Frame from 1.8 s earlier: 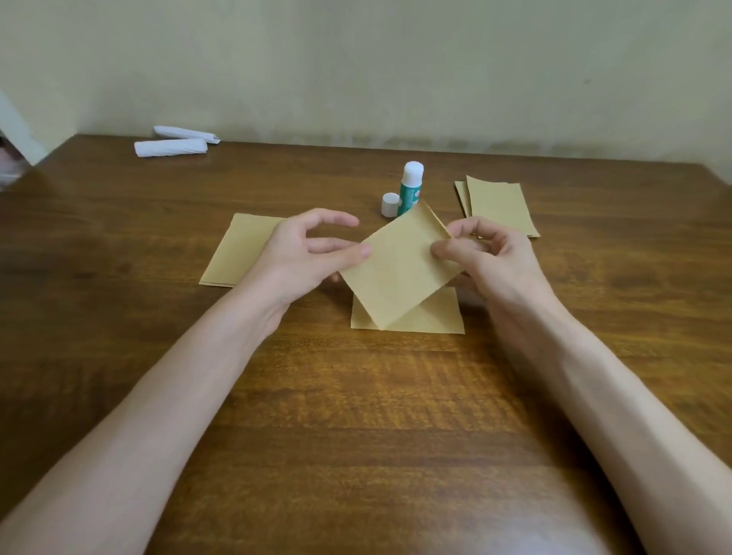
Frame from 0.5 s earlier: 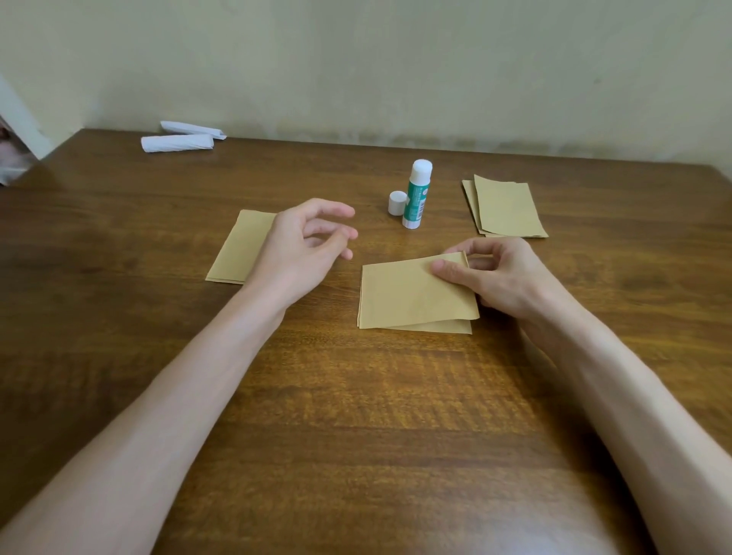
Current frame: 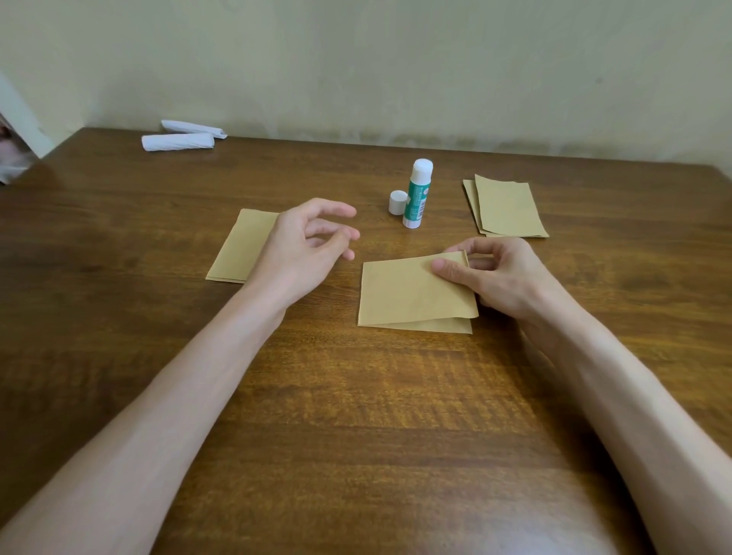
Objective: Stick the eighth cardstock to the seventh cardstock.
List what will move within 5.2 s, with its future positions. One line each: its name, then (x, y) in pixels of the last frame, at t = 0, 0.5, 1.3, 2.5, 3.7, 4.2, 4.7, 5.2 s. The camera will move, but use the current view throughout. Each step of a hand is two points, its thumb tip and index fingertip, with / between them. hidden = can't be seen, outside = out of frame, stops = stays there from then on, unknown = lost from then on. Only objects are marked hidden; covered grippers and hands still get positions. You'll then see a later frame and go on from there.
tan cardstock sheet: (416, 291) (415, 290) (416, 293) (432, 286) (417, 297) (417, 296) (415, 280) (422, 305)
left hand: (348, 227)/(357, 208) (358, 241)/(360, 211) (385, 298)/(391, 239) (379, 309)/(366, 195) (388, 301)/(387, 215) (395, 310)/(389, 252) (394, 265)/(387, 245) (399, 261)/(400, 255)
right hand: (434, 258)/(440, 258) (433, 258)/(439, 259) (431, 262)/(440, 260) (358, 280)/(365, 234) (494, 225)/(485, 219) (427, 319)/(429, 267) (431, 274)/(439, 247) (420, 274)/(419, 272)

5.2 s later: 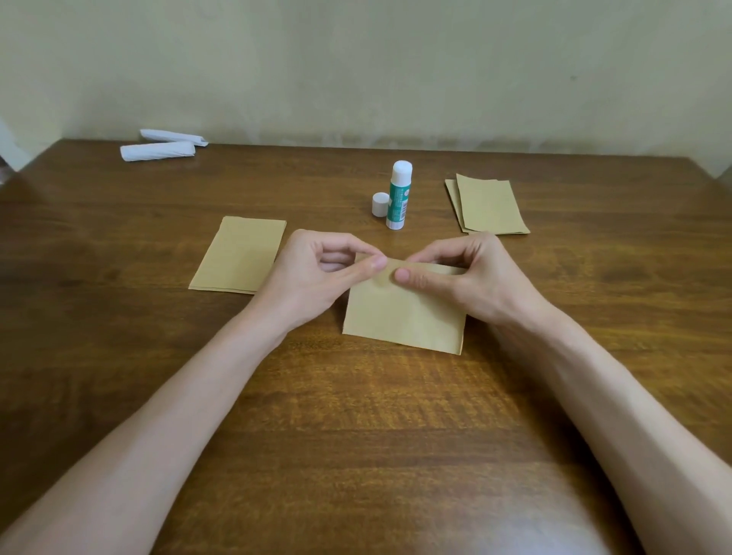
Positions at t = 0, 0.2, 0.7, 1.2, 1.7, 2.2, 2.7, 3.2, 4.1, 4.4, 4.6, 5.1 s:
tan cardstock sheet: (406, 306) (408, 308) (404, 305) (398, 291) (392, 281) (385, 275) (381, 277) (384, 272) (397, 280) stops
left hand: (382, 263)/(383, 257) (385, 265)/(387, 257) (382, 258)/(387, 254) (378, 252)/(380, 244) (371, 244)/(373, 237) (361, 236)/(363, 229) (360, 238)/(360, 230) (360, 232)/(360, 225) (389, 258)/(384, 260) (388, 257)/(383, 253) (390, 259)/(385, 262) (376, 249)/(380, 247)
right hand: (402, 275)/(402, 273) (400, 269)/(400, 270) (396, 265)/(398, 268) (403, 257)/(409, 261) (418, 249)/(424, 251) (429, 245)/(431, 244) (422, 257)/(435, 261) (422, 258)/(436, 261) (402, 261)/(404, 263) (399, 261)/(400, 260) (401, 262)/(402, 264) (404, 258)/(407, 261)

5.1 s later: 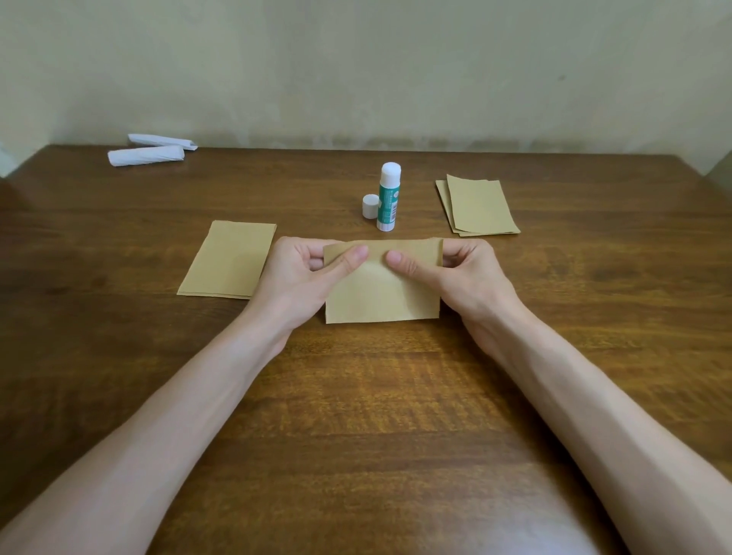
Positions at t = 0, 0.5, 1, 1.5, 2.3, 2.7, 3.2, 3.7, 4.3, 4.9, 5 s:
tan cardstock sheet: (383, 281) (384, 292) (382, 292) (377, 288) (368, 283) (378, 280) (385, 270) (378, 267) (370, 262) (377, 271) (377, 272)
left hand: (364, 251)/(368, 249) (377, 258)/(376, 249) (367, 254)/(371, 248) (360, 247)/(365, 243) (372, 262)/(366, 256) (374, 259)/(370, 258) (352, 252)/(360, 254) (340, 247)/(352, 245) (335, 243)/(346, 240) (372, 260)/(369, 253) (370, 260)/(367, 252)
right hand: (392, 260)/(396, 263) (385, 262)/(386, 265) (393, 257)/(395, 260) (404, 254)/(402, 253) (402, 244)/(398, 244) (392, 254)/(393, 252) (397, 253)/(437, 281) (406, 251)/(401, 255) (415, 245)/(407, 253) (388, 259)/(388, 258) (385, 259)/(387, 257)

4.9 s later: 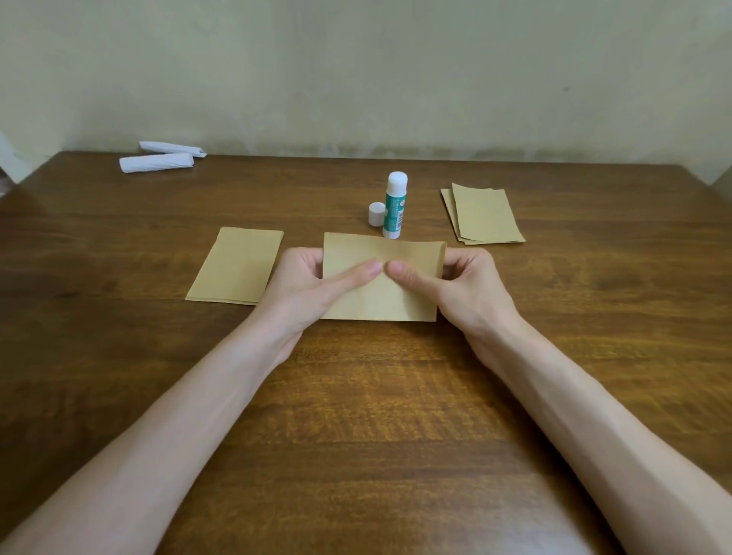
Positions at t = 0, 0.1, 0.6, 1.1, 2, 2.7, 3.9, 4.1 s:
tan cardstock sheet: (382, 279) (382, 280) (386, 278) (383, 274) (380, 260) (391, 269) (374, 260) (371, 257)
left hand: (377, 268)/(374, 261) (376, 268)/(372, 260) (372, 268)/(370, 267) (373, 271)/(365, 263) (348, 256)/(355, 261) (379, 272)/(373, 264) (364, 262)/(354, 253) (361, 262)/(352, 252)
right hand: (393, 267)/(393, 266) (391, 267)/(392, 265) (396, 268)/(398, 267) (395, 270)/(396, 264) (416, 257)/(413, 265) (396, 268)/(399, 261) (404, 261)/(399, 263) (406, 261)/(399, 266)

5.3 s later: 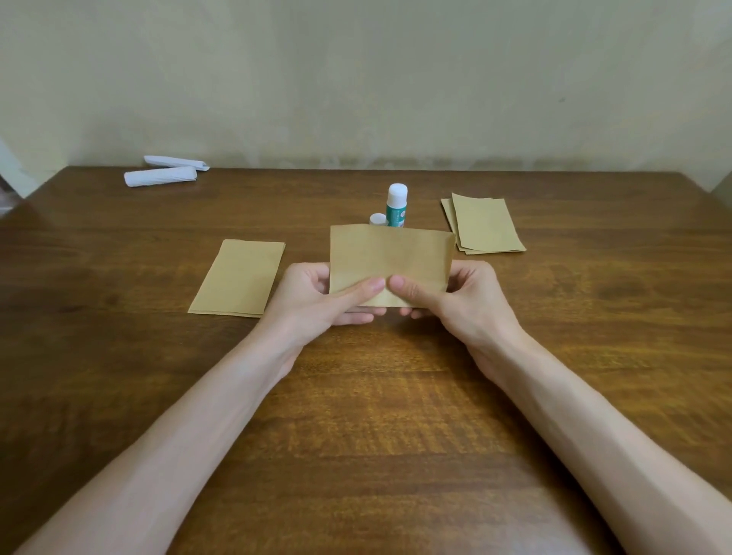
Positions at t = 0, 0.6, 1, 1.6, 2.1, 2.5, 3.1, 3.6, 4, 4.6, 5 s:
tan cardstock sheet: (390, 267) (376, 261) (379, 257) (390, 267) (387, 260) (384, 259) (374, 250) (379, 246) (385, 257) (387, 256) (390, 247)
left hand: (381, 282)/(372, 273) (370, 276)/(359, 272) (363, 262)/(361, 269) (376, 277)/(370, 271) (377, 276)/(368, 271) (368, 271)/(361, 280) (359, 264)/(348, 282) (369, 274)/(362, 272) (382, 289)/(378, 283) (370, 284)/(366, 282) (352, 269)/(356, 275)
right hand: (397, 281)/(400, 276) (403, 276)/(399, 274) (412, 269)/(407, 275) (398, 279)/(401, 270) (398, 282)/(398, 277) (402, 278)/(398, 280) (408, 272)/(403, 282) (401, 284)/(397, 280) (396, 281)/(397, 280) (401, 280)/(400, 276) (419, 270)/(410, 271)

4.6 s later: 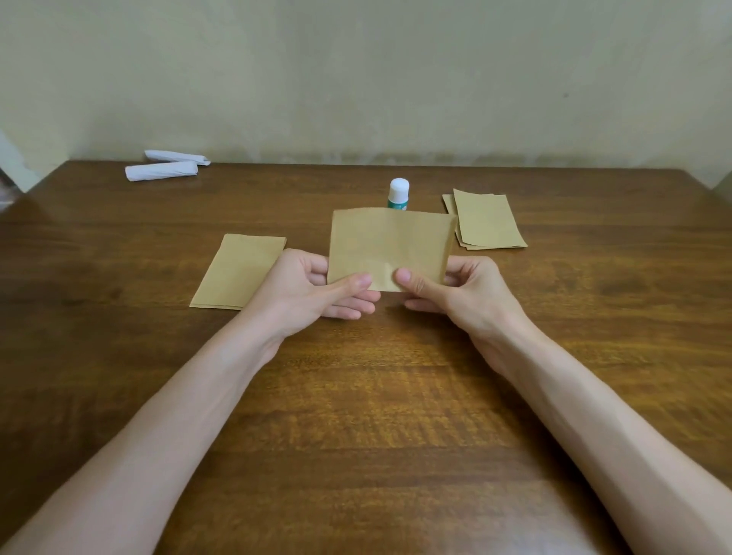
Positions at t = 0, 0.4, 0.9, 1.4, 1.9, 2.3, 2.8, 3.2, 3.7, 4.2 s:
tan cardstock sheet: (389, 251) (392, 242) (373, 255) (379, 260) (384, 273) (387, 290) (370, 314) (431, 227) (497, 208) (486, 215)
left hand: (372, 278)/(367, 277) (353, 263)/(357, 269) (377, 287)/(367, 274) (380, 286)/(372, 279) (361, 257)/(362, 253) (358, 254)/(363, 257) (365, 265)/(368, 264) (352, 247)/(356, 225) (367, 269)/(374, 241) (352, 259)/(357, 228)
right hand: (402, 275)/(401, 271) (421, 265)/(411, 266) (401, 281)/(393, 278) (402, 277)/(397, 272) (412, 264)/(407, 274) (415, 261)/(440, 290) (410, 293)/(409, 294) (484, 229)/(476, 234) (538, 211)/(535, 210) (518, 222)/(536, 213)

